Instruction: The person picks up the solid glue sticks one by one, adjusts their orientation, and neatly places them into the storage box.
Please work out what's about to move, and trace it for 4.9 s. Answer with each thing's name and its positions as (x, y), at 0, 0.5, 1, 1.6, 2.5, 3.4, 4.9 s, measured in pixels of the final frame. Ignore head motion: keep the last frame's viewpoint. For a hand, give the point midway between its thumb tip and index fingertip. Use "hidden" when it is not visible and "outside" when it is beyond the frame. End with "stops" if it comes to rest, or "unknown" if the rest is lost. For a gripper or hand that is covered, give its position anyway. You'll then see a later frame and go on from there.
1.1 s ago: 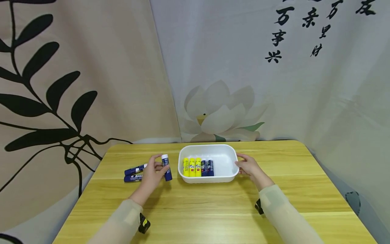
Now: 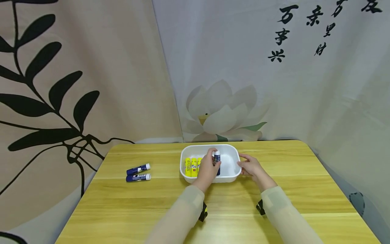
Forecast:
dark blue glue stick with white end: (138, 178) (138, 178) (138, 178) (138, 178) (138, 178) (145, 171) (210, 155)
left hand: (215, 155) (216, 160) (215, 163) (204, 155) (144, 176) (144, 170) (208, 152)

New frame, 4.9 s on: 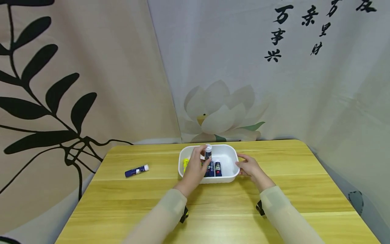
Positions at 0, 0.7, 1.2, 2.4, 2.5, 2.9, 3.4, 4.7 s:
dark blue glue stick with white end: (208, 155) (225, 162) (223, 167) stops
dark blue glue stick with white end: (136, 171) (136, 171) (136, 171) (136, 171) (136, 171) (136, 171) (141, 169) (150, 166)
left hand: (205, 152) (221, 155) (220, 162) (194, 159) (185, 161) (155, 166) (142, 166) (146, 157)

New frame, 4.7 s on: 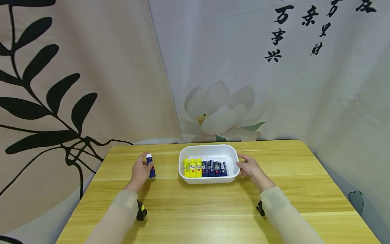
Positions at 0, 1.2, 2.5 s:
dark blue glue stick with white end: (151, 166) (206, 153) (229, 167)
left hand: (147, 157) (203, 149) (222, 158)

